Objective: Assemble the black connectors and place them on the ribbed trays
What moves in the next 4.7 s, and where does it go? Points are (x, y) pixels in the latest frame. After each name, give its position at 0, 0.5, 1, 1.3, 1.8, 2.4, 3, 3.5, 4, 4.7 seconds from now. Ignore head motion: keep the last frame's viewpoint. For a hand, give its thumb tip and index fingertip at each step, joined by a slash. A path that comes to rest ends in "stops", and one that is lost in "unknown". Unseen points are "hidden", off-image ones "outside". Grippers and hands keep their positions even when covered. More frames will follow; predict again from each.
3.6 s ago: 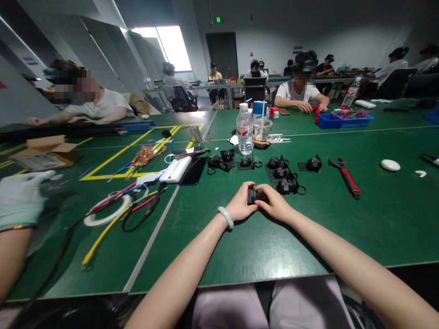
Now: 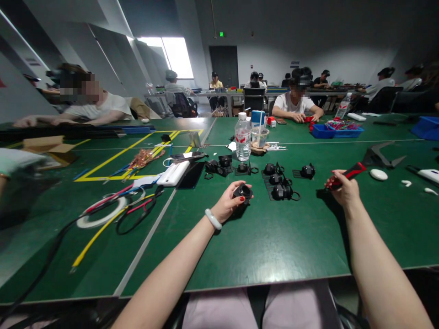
black connector: (242, 194) (241, 194) (241, 194) (248, 201) (253, 204) (251, 203) (248, 201) (246, 202) (242, 205) (235, 208)
red-handled adjustable wrench: (357, 170) (348, 182) (297, 189) (294, 194) (285, 196) (282, 199) (281, 199) (282, 200) (280, 201) (275, 206)
left hand: (245, 198)/(245, 184) (243, 197)/(244, 184) (242, 198)/(244, 183) (250, 209)/(253, 189) (255, 219)/(255, 190) (252, 217)/(254, 189) (250, 213)/(250, 186) (246, 216)/(250, 187) (239, 218)/(246, 190) (229, 233)/(241, 192)
right hand: (336, 174)/(335, 172) (332, 174)/(325, 177) (302, 187)/(308, 185) (294, 188)/(304, 193) (293, 199)/(296, 198) (290, 201)/(292, 200) (287, 202)/(290, 201) (288, 202)/(292, 203) (284, 204)/(295, 206) (275, 216)/(291, 215)

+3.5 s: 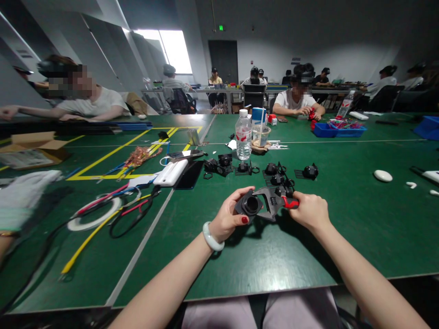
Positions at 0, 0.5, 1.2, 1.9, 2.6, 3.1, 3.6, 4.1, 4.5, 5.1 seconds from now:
black connector: (249, 206) (245, 210) (237, 213) (236, 217) (244, 228) (246, 227) (246, 228) (247, 229) (246, 229) (250, 222)
red-handled adjustable wrench: (286, 203) (285, 205) (280, 211) (281, 222) (288, 233) (288, 232) (287, 233) (286, 234) (287, 235) (330, 224)
left hand: (250, 222)/(253, 189) (242, 225)/(249, 192) (231, 243)/(244, 195) (241, 255)/(242, 198) (254, 272)/(257, 210) (251, 270)/(262, 214) (254, 273)/(260, 212) (256, 272)/(258, 212) (256, 274)/(258, 212) (263, 250)/(259, 209)
right hand: (291, 204)/(296, 205) (288, 207)/(299, 209) (280, 220)/(296, 219) (280, 233)/(297, 234) (286, 243)/(297, 239) (287, 243)/(298, 239) (286, 243)/(297, 244) (285, 244)/(297, 245) (285, 245)/(297, 245) (327, 230)/(347, 244)

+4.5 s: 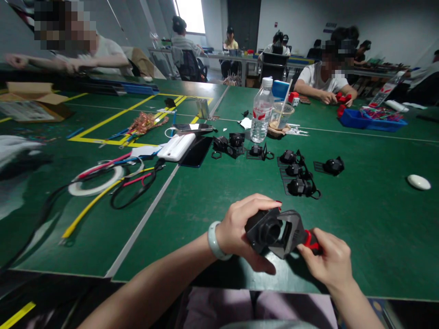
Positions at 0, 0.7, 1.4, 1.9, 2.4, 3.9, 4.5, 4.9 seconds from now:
black connector: (264, 230) (265, 218) (264, 208) (262, 204) (261, 203) (258, 201) stops
red-handled adjustable wrench: (307, 239) (359, 232) (384, 225) (380, 225) hidden (379, 223) stops
left hand: (274, 290)/(281, 212) (279, 254)/(278, 204) (276, 233)/(271, 194) (276, 225)/(266, 193) (276, 226)/(266, 188) (258, 206)/(260, 197) stops
right hand: (299, 246)/(312, 248) (348, 236)/(369, 254) (377, 235)/(393, 246) (379, 231)/(391, 240) unknown

